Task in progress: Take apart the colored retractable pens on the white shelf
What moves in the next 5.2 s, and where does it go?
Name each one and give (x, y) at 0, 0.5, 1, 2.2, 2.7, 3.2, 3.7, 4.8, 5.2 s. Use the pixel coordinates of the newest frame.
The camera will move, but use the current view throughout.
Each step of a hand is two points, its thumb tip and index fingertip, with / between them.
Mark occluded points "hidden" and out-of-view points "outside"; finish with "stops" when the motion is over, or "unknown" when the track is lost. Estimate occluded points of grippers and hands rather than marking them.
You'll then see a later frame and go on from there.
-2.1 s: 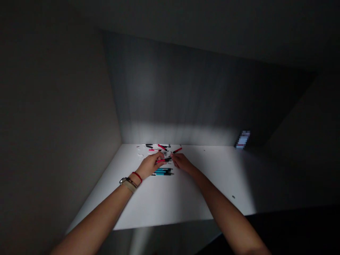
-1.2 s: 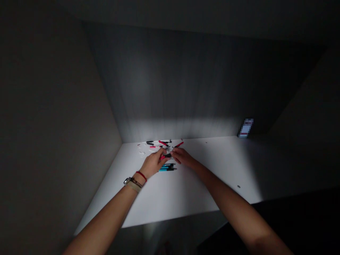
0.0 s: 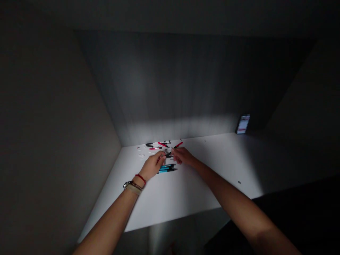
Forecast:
right hand: (171, 150)/(173, 158) (168, 153)/(172, 162) (169, 153)/(172, 161) (169, 149)/(173, 160) (168, 151)/(174, 159) (168, 157)/(170, 154) stops

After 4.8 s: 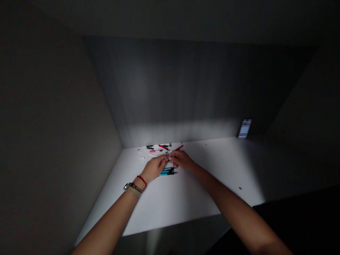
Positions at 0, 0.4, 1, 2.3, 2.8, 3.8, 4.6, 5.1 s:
pink pen barrel: (165, 160) (165, 160) (159, 157) (161, 160) (160, 160) (167, 156) (160, 145) (170, 154)
left hand: (167, 160)/(168, 163) (168, 161)/(168, 162) (164, 158)/(164, 160) (165, 159)/(167, 160) (165, 157)/(166, 159) (168, 159)/(166, 158) (157, 150)/(160, 151) (170, 160)/(168, 159)
right hand: (169, 159)/(169, 158) (170, 159)/(171, 156) (174, 152)/(177, 155) (177, 150)/(177, 151) (180, 147)/(179, 149) (175, 150)/(175, 150) (174, 152)/(172, 145) (172, 152)/(172, 154)

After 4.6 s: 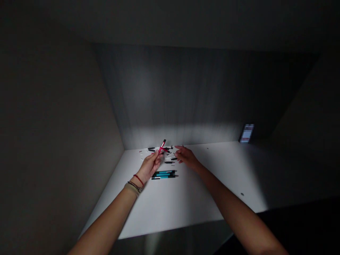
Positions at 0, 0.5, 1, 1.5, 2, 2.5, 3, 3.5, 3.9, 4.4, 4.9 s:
pink pen barrel: (161, 147) (171, 157) (174, 154) (170, 154) (167, 158) (165, 156) (167, 155) (167, 156) (167, 156) (165, 155) (159, 153)
left hand: (159, 152)/(161, 153) (171, 162)/(169, 162) (170, 161)/(169, 162) (163, 158)/(157, 146) (166, 157)/(165, 154) (161, 152)/(159, 152) (161, 154)/(161, 157) (161, 154)/(161, 161) (161, 154)/(161, 161) (159, 151)/(158, 162) (155, 150)/(155, 160)
right hand: (175, 155)/(173, 148) (173, 154)/(173, 157) (178, 148)/(177, 150) (173, 157)/(174, 155) (169, 164)/(170, 165) (170, 157)/(171, 164) (172, 154)/(174, 160) (173, 153)/(175, 162) (174, 152)/(177, 162) (174, 155)/(174, 156) (176, 157)/(177, 160)

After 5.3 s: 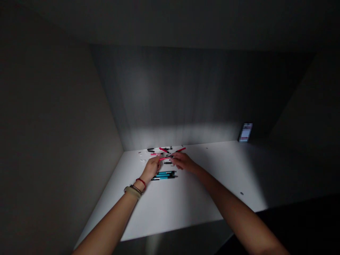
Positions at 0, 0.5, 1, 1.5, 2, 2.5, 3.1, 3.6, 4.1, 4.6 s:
pink pen barrel: (166, 158) (170, 160) (176, 154) (172, 152) stops
black pen front section: (168, 163) (168, 163) (168, 163) (168, 163) (168, 163) (168, 160) (169, 158) (166, 158) (165, 156) (162, 159)
left hand: (161, 154)/(159, 165) (164, 156)/(163, 164) (164, 159)/(163, 162) (163, 160)/(164, 161) (164, 162)/(166, 163) (166, 165)/(168, 160) (167, 160)/(168, 159) (163, 157)/(164, 165) (162, 156)/(163, 164) (160, 157)/(160, 164)
right hand: (171, 159)/(171, 159) (173, 156)/(175, 157) (176, 157)/(174, 154) (177, 160)/(176, 160) (174, 163)/(173, 163) (174, 161)/(173, 162) (172, 154)/(176, 164) (169, 159)/(171, 160) (173, 156)/(176, 161) (177, 152)/(177, 159)

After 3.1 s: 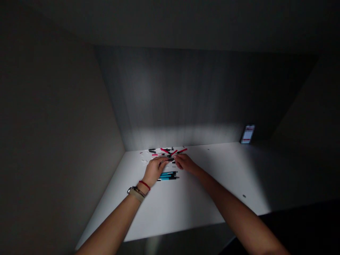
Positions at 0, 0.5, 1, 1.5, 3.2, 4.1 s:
black pen front section: (171, 159) (167, 159) (167, 157) (163, 160) hidden hidden
white ink refill: hidden hidden (173, 156) (173, 157) (158, 160) (158, 160)
left hand: (168, 161)/(169, 160) (164, 158)/(165, 166) (163, 157)/(164, 165) (161, 158)/(161, 165) (185, 167)/(184, 161) (172, 175)/(167, 165)
right hand: (173, 155)/(177, 166) (171, 160)/(172, 161) (174, 157)/(177, 162) (178, 153)/(178, 160) (164, 186)/(156, 172) (156, 194)/(151, 175)

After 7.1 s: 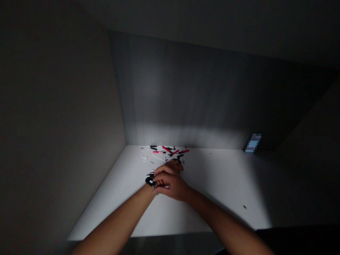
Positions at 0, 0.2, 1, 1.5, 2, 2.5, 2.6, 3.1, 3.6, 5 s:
blue retractable pen: hidden hidden (167, 172) (167, 172) (167, 172) (168, 170) (168, 170) (169, 164) stops
left hand: (163, 184)/(163, 176) (161, 186)/(163, 178) (170, 163)/(173, 163) (164, 170)/(162, 170) (163, 168)/(163, 170) (170, 173)/(170, 171) (171, 172)/(170, 171) (169, 165)/(173, 162) (168, 162)/(171, 160) (169, 160)/(169, 160)
right hand: (152, 194)/(153, 183) (153, 194)/(153, 182) (171, 164)/(170, 164) (174, 171)/(173, 169) (174, 168)/(177, 172) (173, 172)/(175, 171) (172, 171)/(175, 170) (174, 161)/(176, 168) (172, 160)/(174, 163) (173, 159)/(176, 166)

